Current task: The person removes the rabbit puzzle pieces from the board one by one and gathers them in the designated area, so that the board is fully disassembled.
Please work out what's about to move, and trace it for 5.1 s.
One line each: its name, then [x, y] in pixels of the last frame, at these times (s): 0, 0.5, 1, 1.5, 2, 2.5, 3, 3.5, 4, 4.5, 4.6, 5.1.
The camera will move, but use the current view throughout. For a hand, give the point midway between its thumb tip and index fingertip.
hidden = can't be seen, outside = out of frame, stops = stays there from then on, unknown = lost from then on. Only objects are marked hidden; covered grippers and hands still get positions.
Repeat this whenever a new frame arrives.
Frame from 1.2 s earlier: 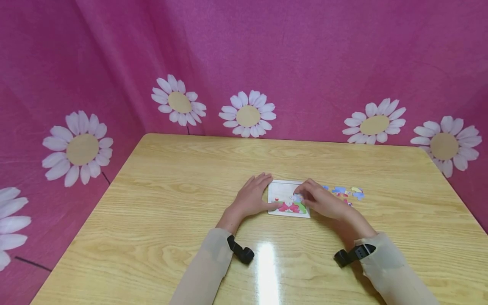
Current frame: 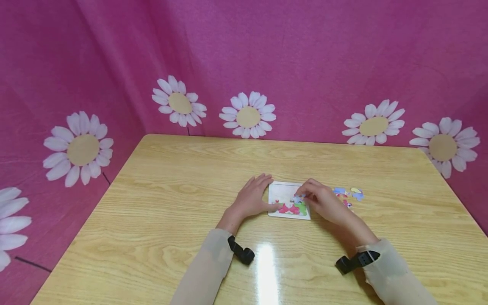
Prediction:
light blue puzzle piece: [299, 199] [305, 199] [320, 201] [338, 202] [353, 205] [362, 207] stops
right hand: [301, 195] [308, 194] [322, 196] [340, 196] [355, 199] [364, 200] [363, 201] [361, 202] [347, 199] [308, 198] [302, 198] [283, 203]

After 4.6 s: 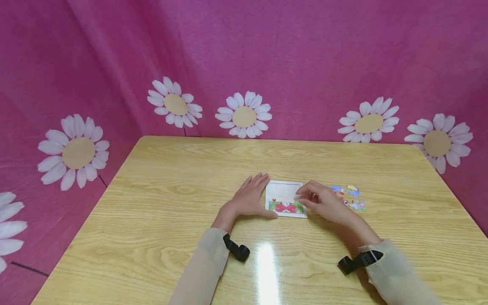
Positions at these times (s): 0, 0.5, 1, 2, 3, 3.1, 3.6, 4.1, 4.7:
green corner puzzle piece with red flower: [274, 206] [274, 206] [274, 205] [275, 206] [306, 211] [309, 213] [322, 221] stops
right hand: [299, 196] [280, 201] [277, 202] [279, 198] [309, 204] [313, 206] [324, 212] stops

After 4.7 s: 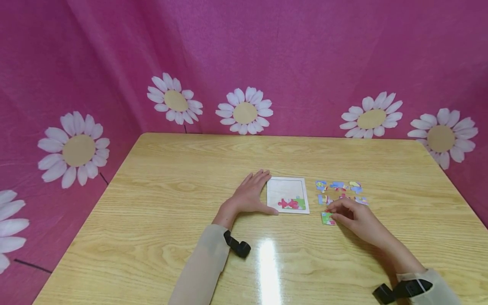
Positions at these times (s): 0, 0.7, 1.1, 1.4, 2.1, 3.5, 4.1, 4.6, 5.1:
red and white puzzle piece: [288, 204] [288, 204] [288, 204] [286, 204] [287, 203] [308, 208] [333, 214] [348, 217] [350, 219]
right hand: [328, 209] [308, 201] [294, 200] [291, 200] [293, 200] [317, 203] [339, 209] [353, 212] [355, 213]

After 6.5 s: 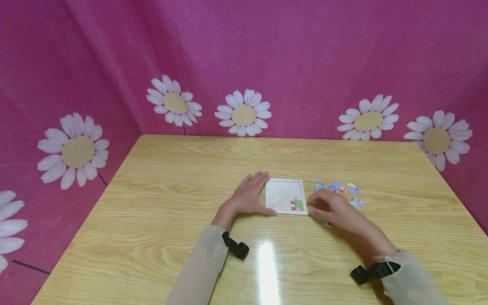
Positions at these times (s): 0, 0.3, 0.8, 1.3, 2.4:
green and pink corner puzzle piece: [297, 205] [297, 205] [297, 204] [298, 206] [344, 214]
right hand: [308, 205] [298, 202] [297, 201] [301, 198] [343, 206]

